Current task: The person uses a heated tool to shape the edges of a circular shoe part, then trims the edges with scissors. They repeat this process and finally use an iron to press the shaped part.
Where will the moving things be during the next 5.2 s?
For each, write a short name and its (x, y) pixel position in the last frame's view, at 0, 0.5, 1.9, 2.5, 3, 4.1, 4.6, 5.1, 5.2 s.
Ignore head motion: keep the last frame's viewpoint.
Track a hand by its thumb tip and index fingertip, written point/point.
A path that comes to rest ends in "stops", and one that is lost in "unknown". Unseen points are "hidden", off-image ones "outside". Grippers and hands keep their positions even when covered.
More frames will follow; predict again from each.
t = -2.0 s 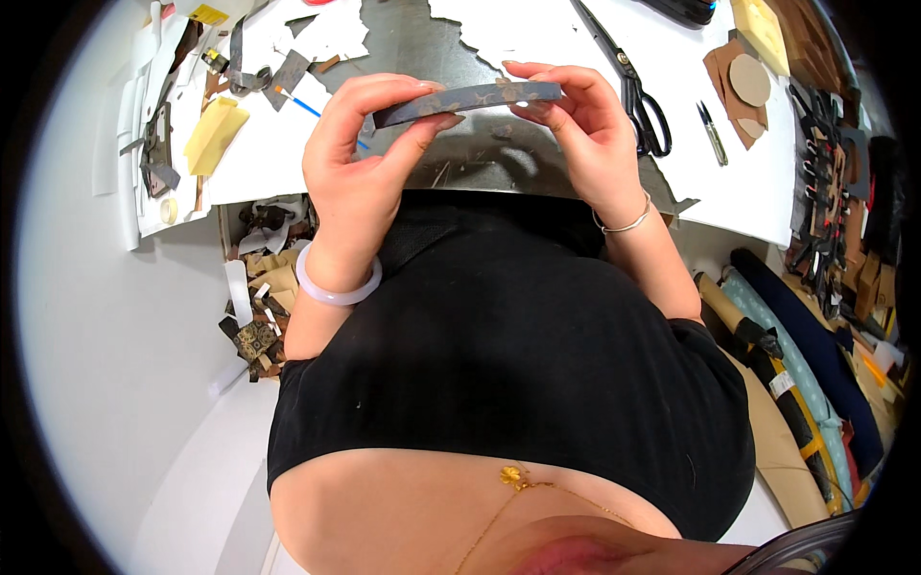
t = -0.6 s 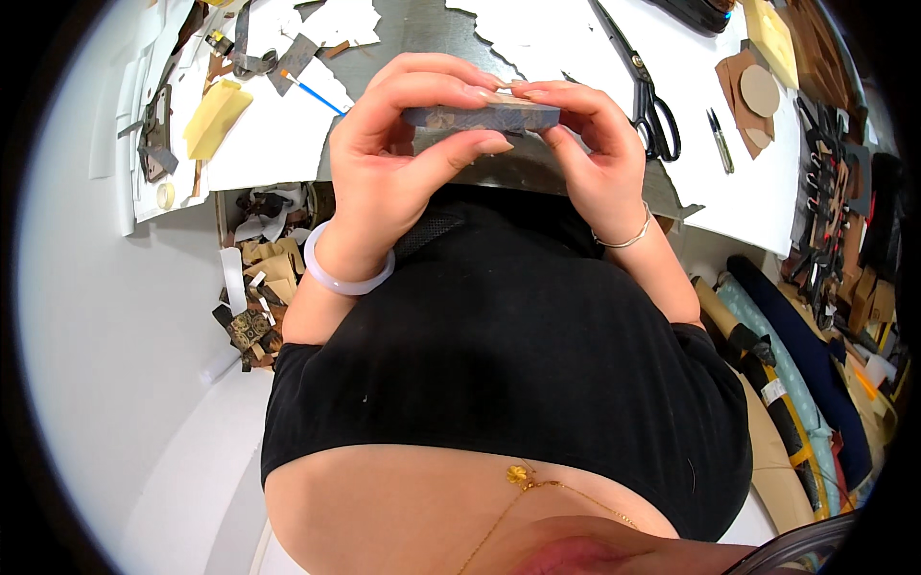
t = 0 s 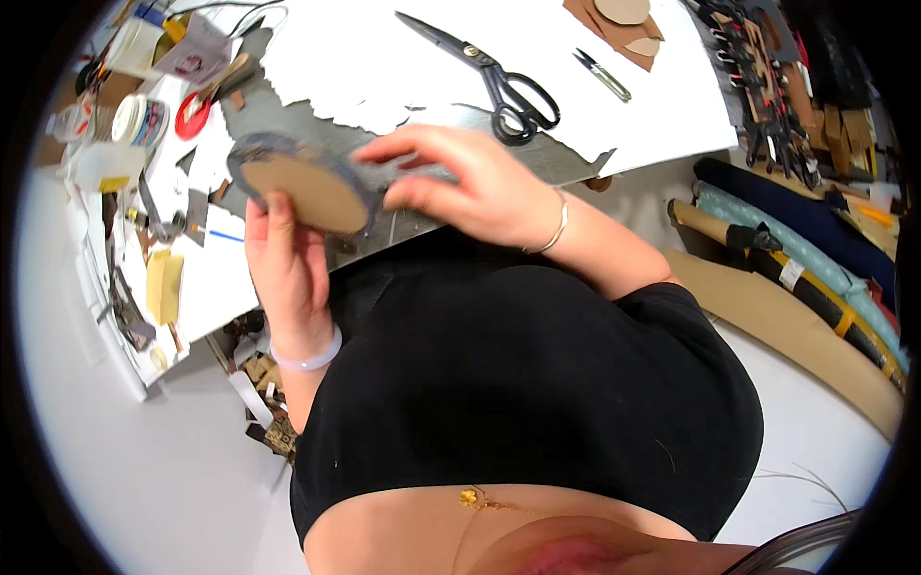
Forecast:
round cardboard piece with grey fabric edge: (302, 185) (254, 299) (245, 399) (260, 393) (259, 389) (237, 398) (247, 395) (253, 311) (256, 277)
black and yellow lighter: (137, 217) (137, 217) (233, 366) (245, 376) (248, 372) (245, 358) (209, 268) (195, 231) (195, 231)
left hand: (269, 201)/(275, 170) (234, 277)/(252, 244) (219, 404)/(224, 361) (232, 395)/(238, 359) (232, 392)/(239, 358) (237, 389)/(214, 409) (219, 395)/(216, 374) (221, 297)/(235, 265) (220, 272)/(228, 243)
right hand: (405, 173)/(385, 143) (317, 143)/(305, 134) (212, 358)/(250, 375) (225, 369)/(248, 385) (229, 366)/(250, 384) (221, 357)/(249, 376) (214, 292)/(197, 272) (221, 195)/(180, 152) outside

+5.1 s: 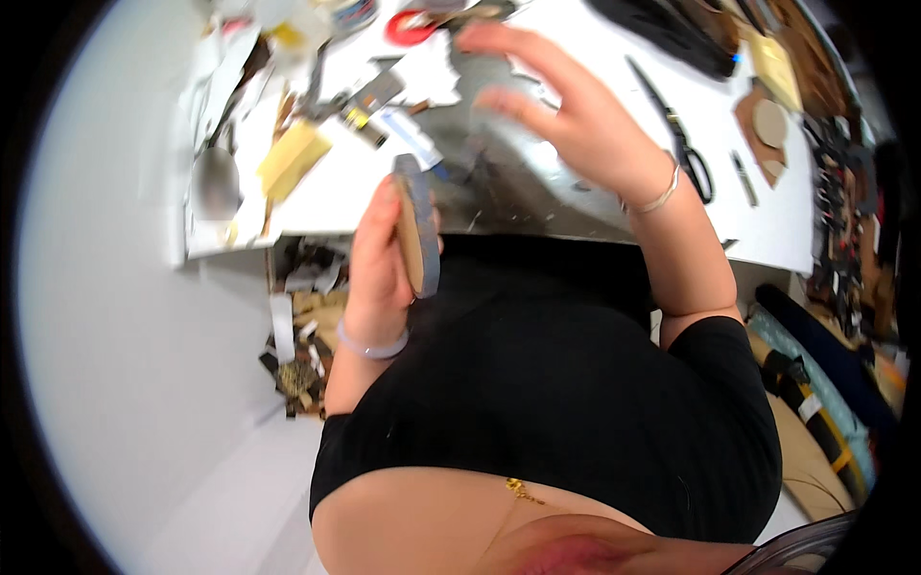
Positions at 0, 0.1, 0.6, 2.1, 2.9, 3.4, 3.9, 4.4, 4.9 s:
round cardboard piece with grey fabric edge: (416, 226) (440, 195) (511, 180) (512, 171) (510, 165) (501, 165) (503, 166) (504, 166) (497, 171)
black and bronze cordless iron: (698, 20) (698, 20) (698, 20) (632, 128) (626, 111) (627, 123) (628, 121) (629, 123) (617, 120)
left hand: (391, 193)/(420, 173) (408, 169)/(424, 150) (490, 199)/(465, 176) (512, 194)/(501, 163) (511, 182)/(503, 158) (508, 174)/(499, 155) (510, 174)/(503, 152) (509, 175)/(501, 153) (507, 178)/(499, 159)
right hand: (503, 98)/(485, 35) outside outside (629, 118)/(625, 38) (595, 61)/(608, 3) (622, 90)/(625, 22) (608, 88)/(618, 21) (602, 85)/(611, 19) (581, 87)/(597, 16)

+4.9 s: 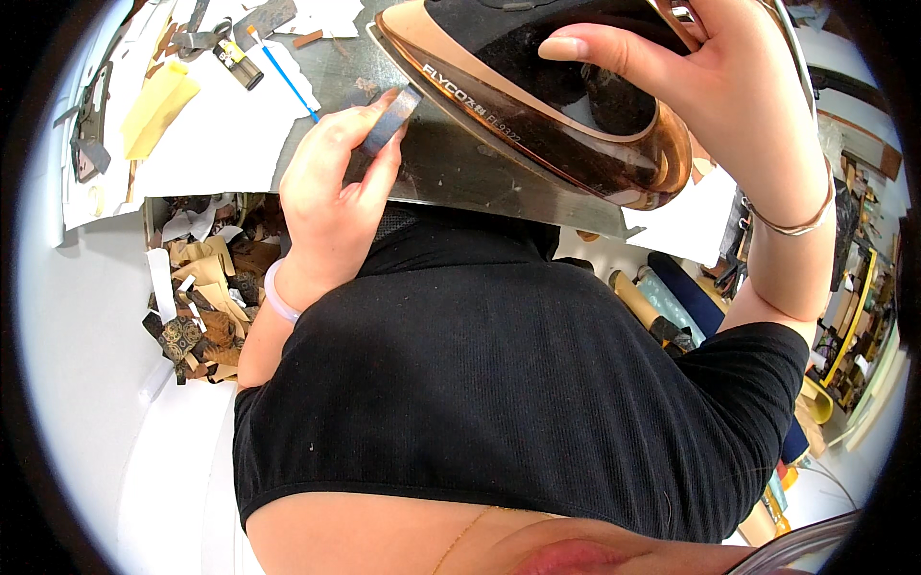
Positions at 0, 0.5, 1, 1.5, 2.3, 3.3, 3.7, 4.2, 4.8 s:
round cardboard piece with grey fabric edge: (381, 129) (376, 126) (323, 127) (316, 148) (328, 157) (313, 185) (305, 188) (305, 200) (299, 195)
black and bronze cordless iron: (550, 86) (539, 66) (548, 47) (527, 200) (535, 205) (522, 242) (520, 244) (523, 250) (544, 222)
left hand: (393, 137)/(385, 115) (385, 136)/(372, 118) (282, 124)/(283, 83) (260, 144)/(304, 46) (299, 170)/(309, 72) (293, 219)/(282, 109) (286, 235)/(263, 112) (286, 235)/(266, 117) (270, 237)/(271, 113)
right hand: (522, 50)/outside outside (627, 71)/outside (600, 305)/(630, 228) (612, 305)/(657, 270) (617, 337)/(660, 291) (631, 327)/(670, 298) (647, 317)/(665, 298) (626, 341)/(695, 241)

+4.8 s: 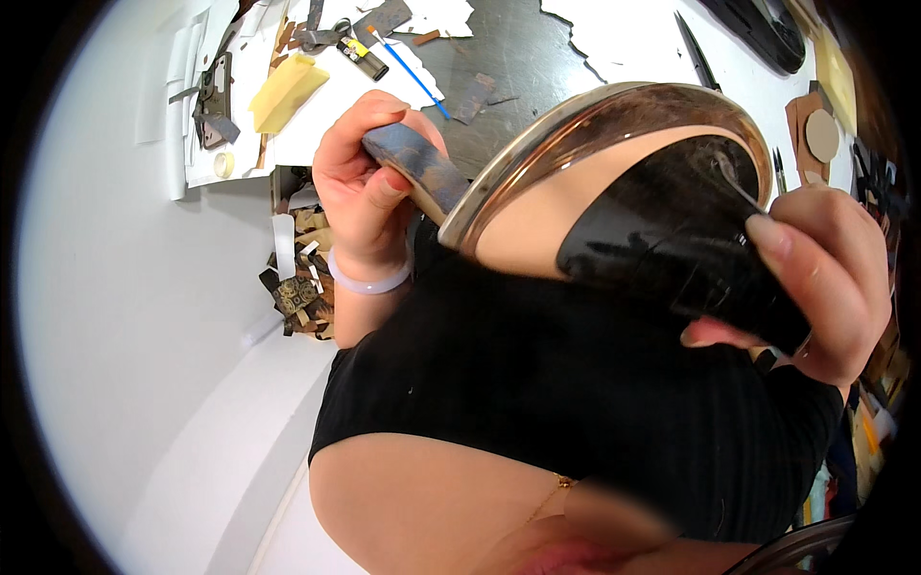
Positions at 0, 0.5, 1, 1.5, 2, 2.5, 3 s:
round cardboard piece with grey fabric edge: (419, 170) (427, 156) (431, 152) (415, 173) (423, 145) (453, 89) (491, 76)
black and bronze cordless iron: (626, 201) (621, 212) (621, 209) (641, 154) (663, 161) (711, 115) (660, 47)
left hand: (393, 200)/(393, 105) (392, 175)/(388, 83) (404, 175)/(396, 88) (368, 173)/(383, 74) (366, 125)/(393, 33) (446, 74)/(399, 23) (504, 75)/(424, 35)
right hand: (703, 329)/(755, 218) (707, 341)/(765, 223) (705, 337)/(761, 218) (726, 300)/(793, 146) (728, 290)/(805, 153) (761, 240)/(862, 142) (714, 87)/(771, 19)

